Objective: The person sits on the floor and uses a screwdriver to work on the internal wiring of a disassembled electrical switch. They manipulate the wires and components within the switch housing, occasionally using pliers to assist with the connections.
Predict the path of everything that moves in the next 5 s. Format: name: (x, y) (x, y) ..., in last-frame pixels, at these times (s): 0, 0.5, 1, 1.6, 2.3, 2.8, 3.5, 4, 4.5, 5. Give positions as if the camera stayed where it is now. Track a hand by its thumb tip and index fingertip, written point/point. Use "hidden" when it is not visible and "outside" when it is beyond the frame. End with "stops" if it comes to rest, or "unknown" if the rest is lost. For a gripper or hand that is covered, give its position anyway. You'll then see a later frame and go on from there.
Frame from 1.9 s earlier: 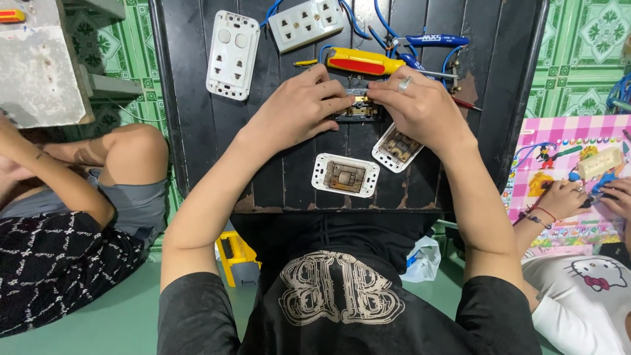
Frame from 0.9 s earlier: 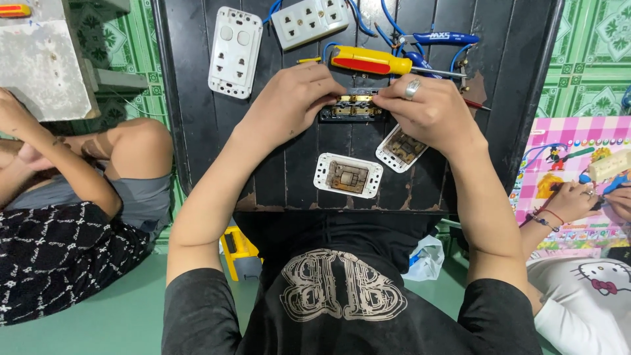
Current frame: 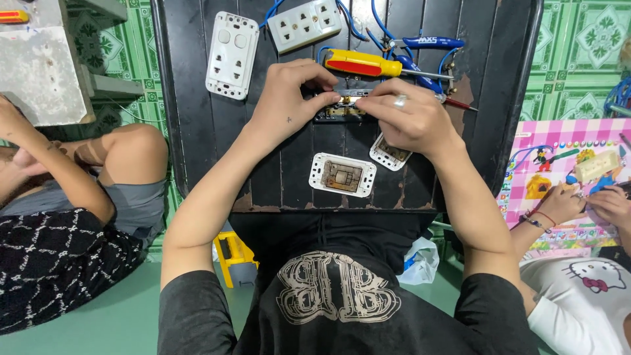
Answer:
black socket module with brass contacts: (344, 106) (346, 104) (344, 105) (357, 109) (365, 116) (367, 95) (360, 102) (361, 102) (365, 87) (357, 86)
left hand: (342, 98)/(337, 86) (342, 98)/(336, 84) (345, 119)/(344, 82) (358, 125)/(359, 97) (361, 131)/(356, 117) (363, 108)/(368, 83) (372, 105)/(366, 78) (362, 108)/(358, 86) (353, 96)/(354, 71) (349, 88)/(348, 61)
right hand: (380, 101)/(361, 102) (382, 100)/(367, 104) (379, 109)/(371, 110) (365, 125)/(374, 80) (383, 128)/(385, 87) (390, 97)/(394, 62) (368, 106)/(377, 82) (373, 106)/(382, 81) (382, 94)/(393, 60) (374, 102)/(393, 50)

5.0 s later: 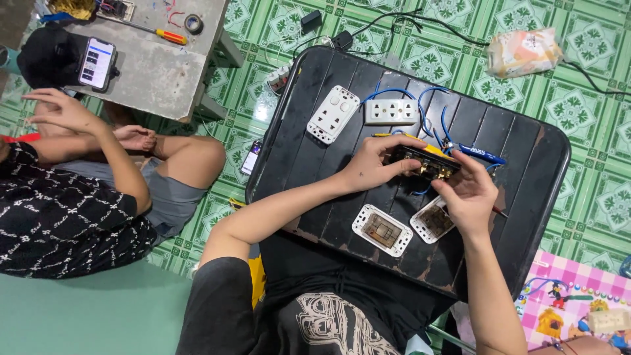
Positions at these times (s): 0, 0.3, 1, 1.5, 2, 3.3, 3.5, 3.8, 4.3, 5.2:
black socket module with brass contacts: (424, 163) (422, 160) (426, 159) (423, 162) (419, 163) (407, 176) (406, 177) (405, 176) (403, 173) (411, 177)
large yellow and red screwdriver: (436, 151) (436, 151) (436, 151) (436, 151) (436, 151) (439, 157) (437, 155) (437, 154) (508, 155) (511, 182)
left hand: (420, 161)/(426, 143) (415, 152)/(421, 130) (418, 162)/(429, 135) (421, 171)/(425, 141) (420, 174)/(423, 147) (401, 191)/(418, 163) (410, 188)/(420, 177) (410, 187)/(415, 183) (408, 186)/(413, 180) (411, 190)/(423, 171)
right hand: (431, 179)/(457, 148) (424, 177)/(444, 155) (438, 172)/(460, 147) (434, 175)/(449, 157) (428, 177)/(444, 160) (450, 168)/(452, 156) (449, 169)/(451, 154) (461, 169)/(453, 152) (484, 165)/(503, 159) (478, 178)/(485, 171)

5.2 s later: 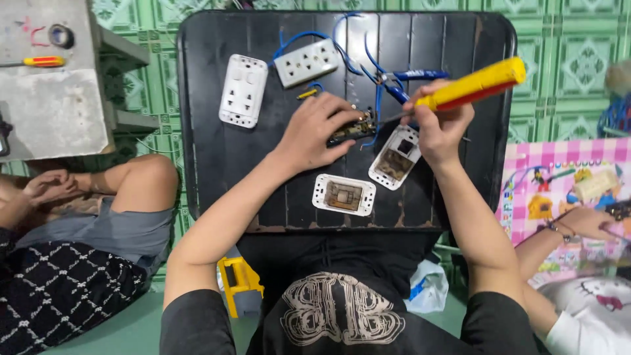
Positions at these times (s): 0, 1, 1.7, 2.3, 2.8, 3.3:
large yellow and red screwdriver: (454, 94) (441, 86) (446, 86) stops
left hand: (357, 140)/(361, 116) (358, 137)/(360, 94) (359, 125)/(358, 94) (353, 113)/(352, 108) stops
right hand: (418, 103)/(425, 92) (400, 89)/(419, 72) (410, 90)/(425, 73) (411, 95)/(425, 76) stops

